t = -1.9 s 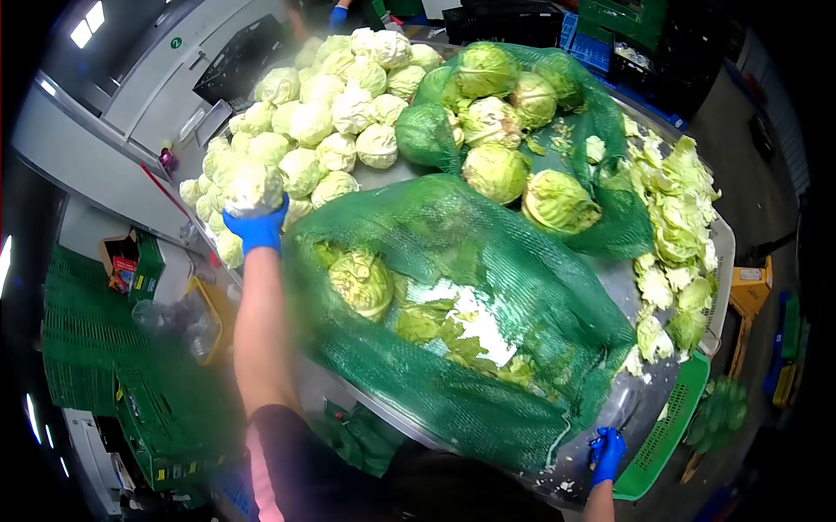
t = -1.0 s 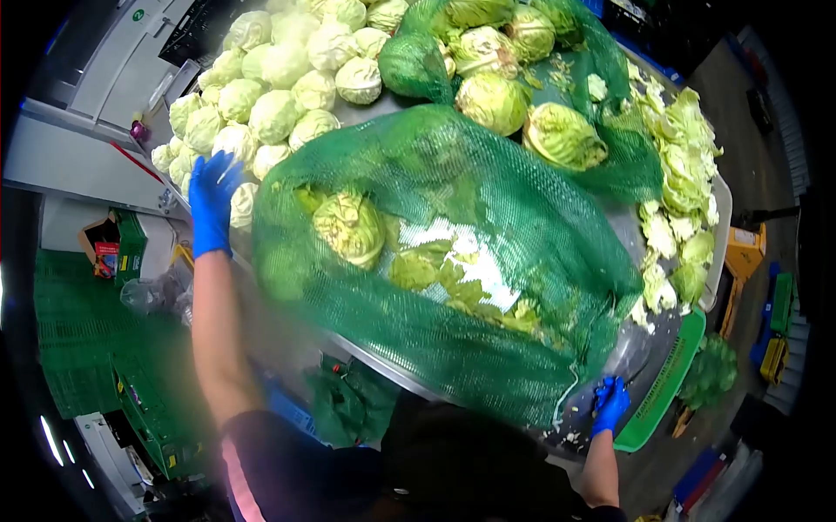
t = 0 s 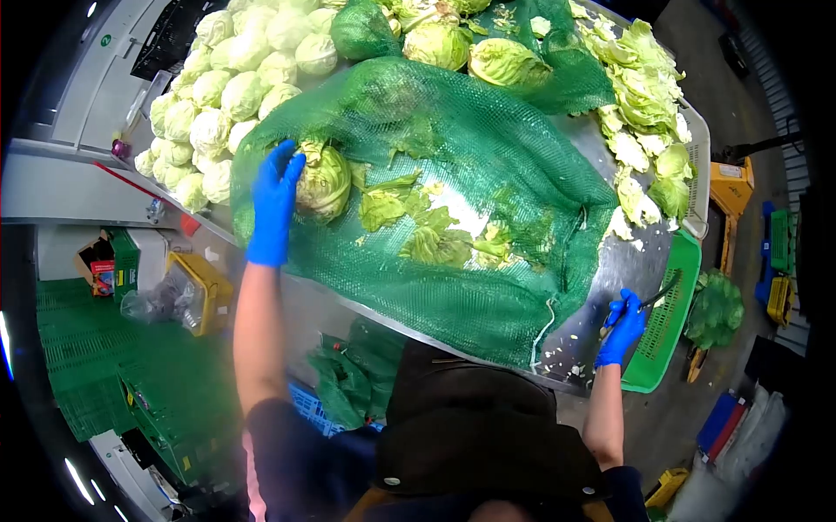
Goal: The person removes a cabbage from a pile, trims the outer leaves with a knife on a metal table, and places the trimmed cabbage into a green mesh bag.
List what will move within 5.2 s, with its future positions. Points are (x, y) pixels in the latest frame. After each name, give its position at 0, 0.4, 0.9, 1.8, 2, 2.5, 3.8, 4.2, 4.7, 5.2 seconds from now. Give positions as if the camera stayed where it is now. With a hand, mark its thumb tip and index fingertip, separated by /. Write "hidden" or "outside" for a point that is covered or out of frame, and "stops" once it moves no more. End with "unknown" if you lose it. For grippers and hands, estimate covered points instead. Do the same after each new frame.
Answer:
large cabbage head: (317, 180) (344, 186) (347, 191) (590, 294) (593, 296) (605, 293) (598, 324) (590, 326) (601, 323) (600, 304)
curved knife: (648, 301) (435, 194) (397, 186) (671, 312) (644, 357) (648, 342) (636, 353) (662, 337) (660, 321) (656, 327)
left hand: (301, 156)/(292, 144) (313, 151)/(308, 143) (327, 171)/(318, 154) (609, 327)/(603, 291) (623, 337)/(606, 295) (642, 322)/(629, 272) (625, 351)/(617, 295) (622, 348)/(623, 296) (630, 336)/(635, 283) (620, 314)/(598, 271)
right hand: (634, 295)/(623, 293) (422, 225)/(425, 213) (386, 195)/(385, 193) (661, 328)/(659, 317) (640, 362)/(649, 350) (641, 352)/(646, 346) (628, 370)/(628, 354) (658, 334)/(659, 323) (646, 351)/(649, 322) (650, 340)/(649, 330)

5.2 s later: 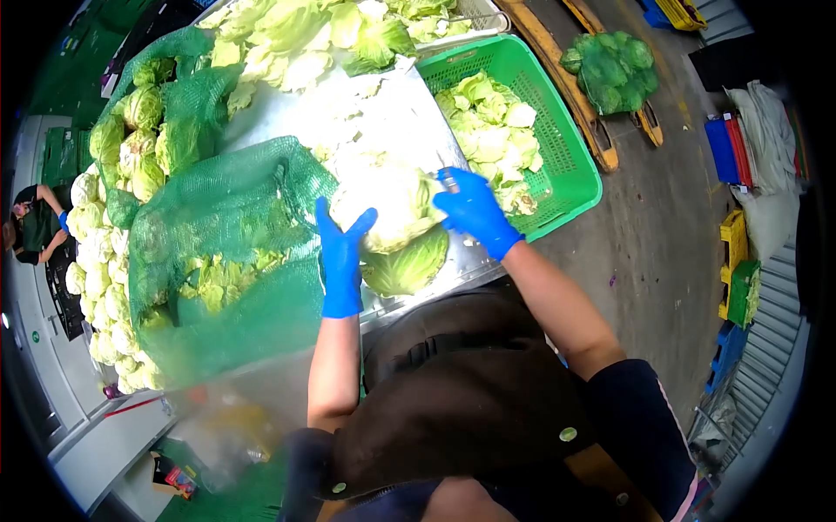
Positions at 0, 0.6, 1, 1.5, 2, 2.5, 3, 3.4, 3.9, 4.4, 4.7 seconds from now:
large cabbage head: (384, 207) (386, 199) (391, 197) (387, 193) (383, 185) (378, 186) (394, 224) (392, 206) (398, 173) (408, 207) (395, 185)
curved knife: (432, 176) (398, 167) (451, 146) (409, 144) (421, 122) (376, 156) (467, 145) (408, 160) (433, 123) (437, 155) (408, 158)
left hand: (369, 212)/(327, 198) (387, 197)/(348, 179) (385, 205)/(349, 175) (401, 212)/(333, 177) (415, 203)/(342, 161) (406, 192)/(338, 160) (414, 268)/(359, 202) (386, 244)/(324, 209) (427, 198)/(361, 151) (405, 252)/(381, 174) (435, 213)/(357, 170)
right hand: (432, 196)/(433, 185) (413, 187)/(424, 146) (448, 162)/(452, 152) (418, 187)/(427, 160) (429, 162)/(453, 113) (393, 161)/(402, 147) (463, 159)/(472, 164) (410, 195)/(397, 152) (420, 135)/(429, 135) (433, 179)/(438, 126) (417, 192)/(428, 147)

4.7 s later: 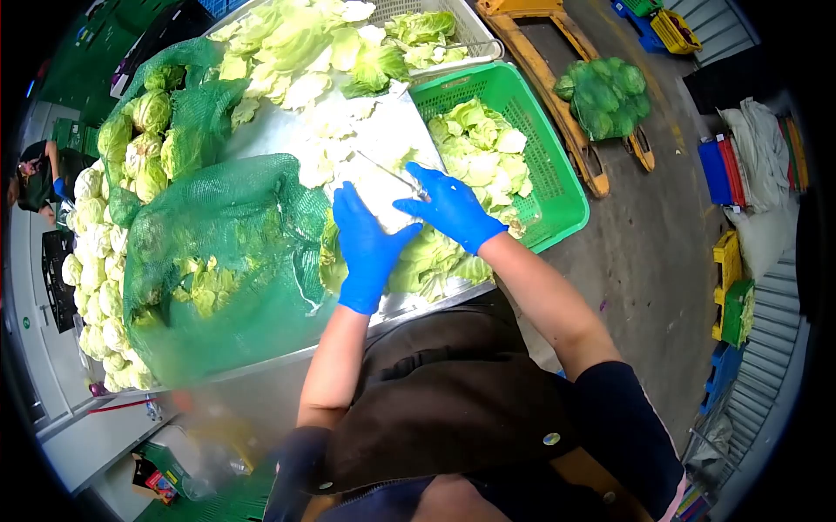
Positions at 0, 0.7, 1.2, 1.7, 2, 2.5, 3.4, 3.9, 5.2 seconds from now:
large cabbage head: (380, 201) (382, 215) (361, 224) (374, 230) (372, 248) (353, 242) (378, 243) (394, 230) (388, 247)
curved knife: (393, 176) (392, 156) (370, 202) (369, 183) (394, 162) (401, 205) (393, 195) (399, 221) (447, 182)
loose outer cabbage leaves: (431, 261) (431, 261) (431, 261) (431, 261) (431, 261) (424, 233) (486, 166) stops
left hand: (417, 229)/(346, 186) (406, 240)/(338, 202) (393, 255)/(324, 214) (392, 268)/(335, 213) (389, 289)/(328, 241) (377, 258)/(314, 226) (386, 270)/(326, 216) (421, 253)/(360, 210) (406, 272)/(355, 227)
right hand: (399, 208)/(413, 167) (386, 158)/(399, 163) (380, 228)/(391, 191) (357, 207)/(361, 177) (379, 172)/(391, 164) (386, 219)/(384, 212) (396, 225)/(394, 205) (423, 237)/(428, 196) (440, 193)/(444, 194)

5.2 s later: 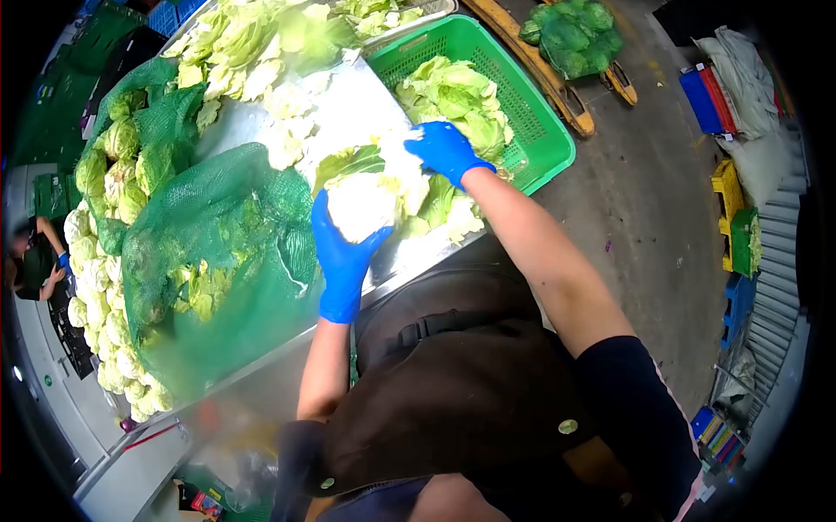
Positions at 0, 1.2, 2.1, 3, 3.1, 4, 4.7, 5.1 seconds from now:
large cabbage head: (362, 207) (355, 205) (376, 158) (363, 194) (362, 192) (334, 195) (333, 218) (338, 224)
curved knife: (413, 133) (357, 183) (376, 152) (424, 133) (397, 172) (368, 175) (360, 180) (312, 185)
left hand: (384, 229)/(324, 195) (382, 232)/(306, 187) (416, 170)/(360, 144) (380, 216)/(321, 184) (380, 212)/(323, 178) (343, 208)/(298, 191) (323, 219)/(297, 203) (310, 236)/(302, 195)
right hand: (406, 144)/(412, 146) (350, 204)/(344, 175) (404, 167)/(401, 129) (411, 155)/(430, 130) (389, 187)/(402, 164) (351, 197)/(366, 173) (362, 202)/(358, 182) (348, 222)/(327, 176)

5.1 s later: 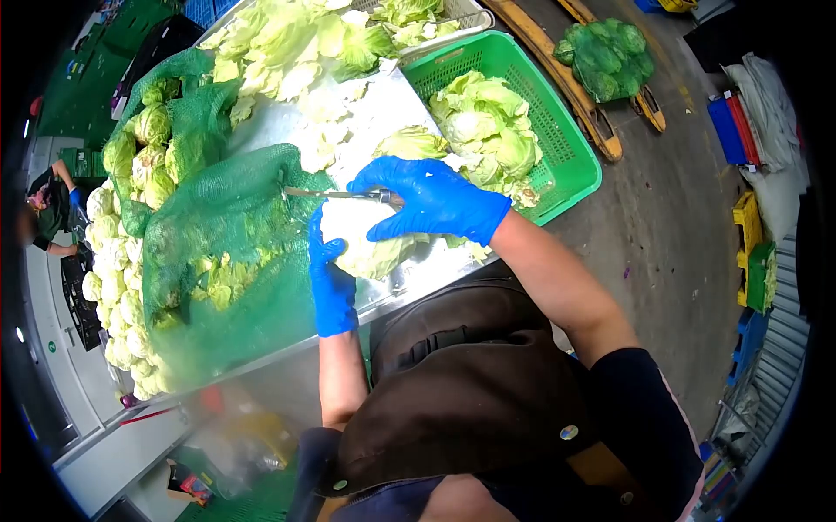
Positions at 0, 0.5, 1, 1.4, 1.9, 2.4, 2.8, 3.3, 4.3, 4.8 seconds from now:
large cabbage head: (366, 234) (363, 239) (337, 223) (315, 264) (317, 245) (382, 233) (404, 234) (391, 247) (381, 198) (377, 194)
curved knife: (345, 194) (441, 120) (400, 147) (395, 249) (424, 123) (424, 145) (433, 155) (413, 176) (434, 115) (429, 129)
left hand: (338, 243)/(332, 201) (315, 243)/(337, 215) (312, 218)/(327, 187) (316, 266)/(333, 238) (370, 234)/(356, 205) (350, 228)/(379, 195) (352, 228)/(379, 213) (361, 255)/(375, 227) (349, 194)/(376, 169) (348, 202)/(374, 173)
right hand: (377, 234)/(360, 187) (437, 166)/(449, 150) (395, 190)/(395, 156) (391, 258)/(387, 251) (424, 145)/(413, 133) (424, 179)/(411, 167) (438, 185)/(428, 195) (414, 226)/(409, 195) (431, 172)/(427, 157) (421, 182)/(417, 174)

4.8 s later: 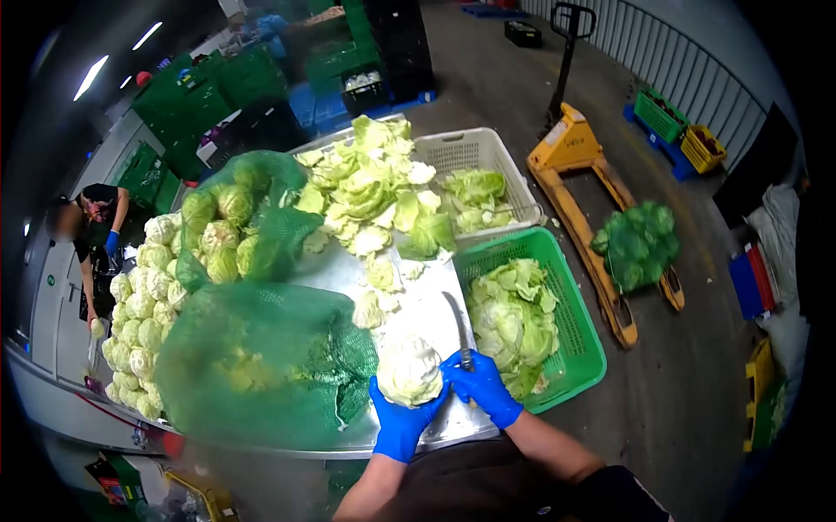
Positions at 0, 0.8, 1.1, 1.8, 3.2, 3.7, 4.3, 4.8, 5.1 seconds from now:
large cabbage head: (409, 371) (411, 416) (413, 419) (375, 431) (123, 323) (127, 319) (123, 327) stops
curved knife: (461, 335) (459, 361) (476, 365) (443, 376) (398, 366) (394, 365) (380, 372) (392, 366) (389, 367)
left hand: (386, 370)/(411, 354) (369, 410)/(401, 386) (372, 415)/(407, 390) (334, 427)/(364, 400) (121, 341)/(131, 334) (134, 324)/(124, 328) (180, 383)/(167, 371) (186, 412)/(177, 422) (182, 427)/(178, 426)
right hand: (444, 374)/(443, 366) (452, 393)/(449, 384) (462, 384)/(456, 380) (433, 394)/(423, 396) (390, 372)/(387, 380) (388, 371)/(385, 381) (375, 374)/(372, 387) (386, 375)/(384, 384) (381, 375)/(379, 383)

